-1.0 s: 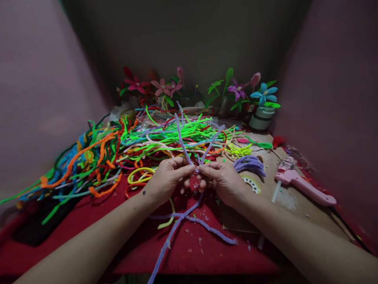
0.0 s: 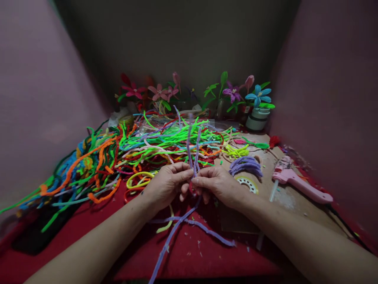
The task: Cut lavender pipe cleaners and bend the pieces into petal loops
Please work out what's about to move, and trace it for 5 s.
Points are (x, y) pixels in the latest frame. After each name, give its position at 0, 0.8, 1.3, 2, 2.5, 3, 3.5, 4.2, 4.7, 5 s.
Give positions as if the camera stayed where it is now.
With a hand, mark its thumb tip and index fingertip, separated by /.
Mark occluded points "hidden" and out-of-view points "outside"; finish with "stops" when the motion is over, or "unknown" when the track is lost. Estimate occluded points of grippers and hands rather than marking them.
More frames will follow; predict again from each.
short lavender pipe cleaner pieces: (194, 167) (188, 167) (189, 166) (188, 167) (189, 169) (186, 167) stops
left hand: (195, 171)/(194, 174) (192, 168)/(190, 170) (193, 169)/(189, 169) (196, 170)/(192, 175) (196, 172)/(191, 175) (194, 169)/(190, 180) (195, 170)/(191, 174) (193, 169)/(192, 169) (192, 165)/(186, 174) (195, 168)/(189, 171)
right hand: (192, 182)/(195, 191) (194, 174)/(191, 183) (193, 175)/(194, 183) (192, 178)/(200, 187) (192, 180)/(200, 187) (196, 180)/(202, 188) (191, 181)/(197, 189) (191, 181)/(199, 186) (191, 180)/(198, 188) (192, 176)/(194, 183)

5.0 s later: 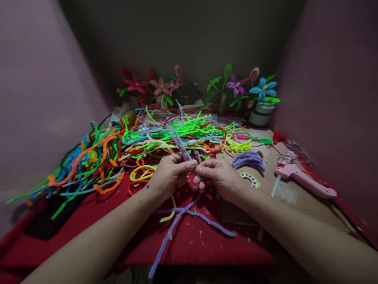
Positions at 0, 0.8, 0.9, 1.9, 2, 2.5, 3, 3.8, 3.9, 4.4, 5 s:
short lavender pipe cleaner pieces: (188, 158) (189, 161) (189, 161) (195, 162) (196, 162) (196, 164) (194, 164) (196, 167) (193, 170) (193, 168) (195, 166)
left hand: (197, 161)/(191, 165) (197, 163)/(192, 164) (197, 163)/(192, 165) (199, 165)/(196, 166) (198, 166)/(197, 163) (192, 163)/(198, 159) (192, 164)/(198, 159) (191, 176)/(189, 180) (190, 175)/(188, 180) (191, 164)/(190, 163) (194, 172)/(193, 177)
right hand: (194, 169)/(196, 175) (193, 171)/(195, 177) (194, 171)/(195, 177) (200, 168)/(200, 171) (200, 168)/(200, 171) (198, 169)/(199, 172) (196, 168)/(197, 171) (194, 175)/(198, 183) (196, 175)/(197, 184) (200, 168)/(196, 174) (198, 177)/(194, 180)

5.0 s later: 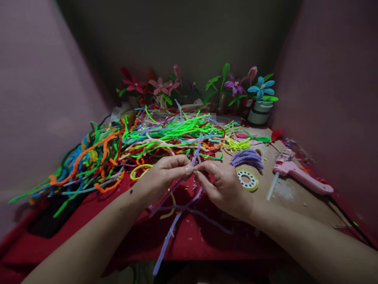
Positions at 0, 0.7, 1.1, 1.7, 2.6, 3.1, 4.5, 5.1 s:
short lavender pipe cleaner pieces: (193, 163) (189, 161) (191, 165) (191, 162) (190, 173) (191, 172) (201, 164) (202, 168)
long lavender pipe cleaner: (190, 203) (190, 203) (190, 203) (195, 203) hidden hidden (221, 202) (221, 202)
left hand: (193, 169)/(191, 174) (186, 161)/(185, 169) (189, 164)/(187, 172) (192, 159)/(190, 167) (193, 160)/(191, 169) (194, 160)/(192, 164) (204, 167)/(201, 172) (205, 174)/(195, 182)
right hand: (196, 174)/(193, 177) (194, 168)/(192, 176) (193, 169)/(192, 167) (192, 165)/(198, 172) (185, 171)/(193, 189) (187, 173)/(190, 183) (198, 160)/(198, 160) (204, 157)/(205, 157)

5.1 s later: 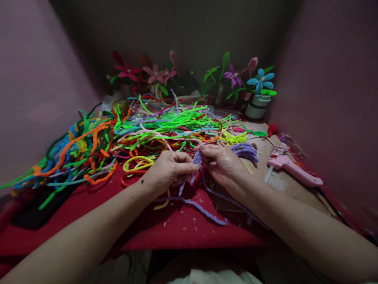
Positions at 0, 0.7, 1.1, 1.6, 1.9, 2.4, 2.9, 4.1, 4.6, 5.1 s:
left hand: (200, 167)/(189, 175) (189, 160)/(192, 149) (190, 162)/(199, 161) (186, 165)/(192, 166) (184, 164)/(187, 165) (187, 170)/(182, 172) (189, 170)/(191, 165) (192, 168)/(190, 159) (180, 169)/(183, 171) (188, 163)/(190, 158)
right hand: (199, 149)/(200, 149) (200, 145)/(203, 147) (198, 149)/(202, 151) (196, 160)/(198, 162) (193, 164)/(192, 161) (192, 169)/(191, 167) (191, 160)/(193, 167) (194, 160)/(193, 157) (198, 155)/(199, 154) (195, 157)/(195, 156)

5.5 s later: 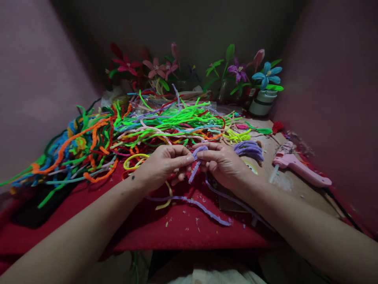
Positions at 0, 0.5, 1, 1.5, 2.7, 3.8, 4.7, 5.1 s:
short lavender pipe cleaner pieces: (197, 156) (198, 159) (193, 148) (193, 146) (196, 146) (198, 154) (196, 156) (191, 153)
left hand: (196, 160)/(193, 166) (197, 165)/(194, 165) (191, 156)/(187, 156) (194, 159)/(190, 159) (194, 158)/(193, 159) (192, 163)/(187, 168) (197, 167)/(188, 174) (189, 151)/(189, 148)
right hand: (197, 156)/(195, 150) (198, 151)/(198, 153) (191, 162)/(197, 166) (198, 150)/(200, 153) (195, 154)/(200, 162) (201, 146)/(204, 151) (197, 146)/(200, 157) (190, 157)/(191, 164)

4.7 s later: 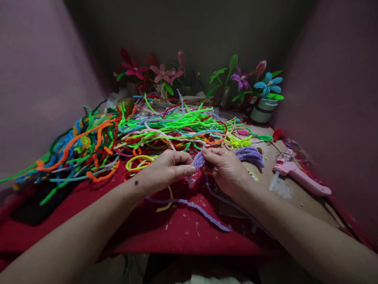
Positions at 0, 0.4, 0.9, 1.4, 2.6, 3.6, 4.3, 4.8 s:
short lavender pipe cleaner pieces: (199, 160) (195, 156) (190, 167) (193, 169) (191, 163) (203, 155) (205, 158) (208, 149)
left hand: (200, 170)/(191, 177) (193, 155)/(192, 152) (194, 158)/(190, 163) (194, 160)/(191, 166) (194, 154)/(191, 160) (205, 156)/(204, 158) (207, 151)/(207, 155) (208, 160)/(204, 163)
right hand: (201, 150)/(203, 161) (194, 161)/(194, 168) (189, 172)/(192, 180) (190, 171)/(197, 179) (188, 167)/(198, 176) (200, 161)/(210, 168) (201, 161)/(213, 167) (205, 152)/(209, 160)

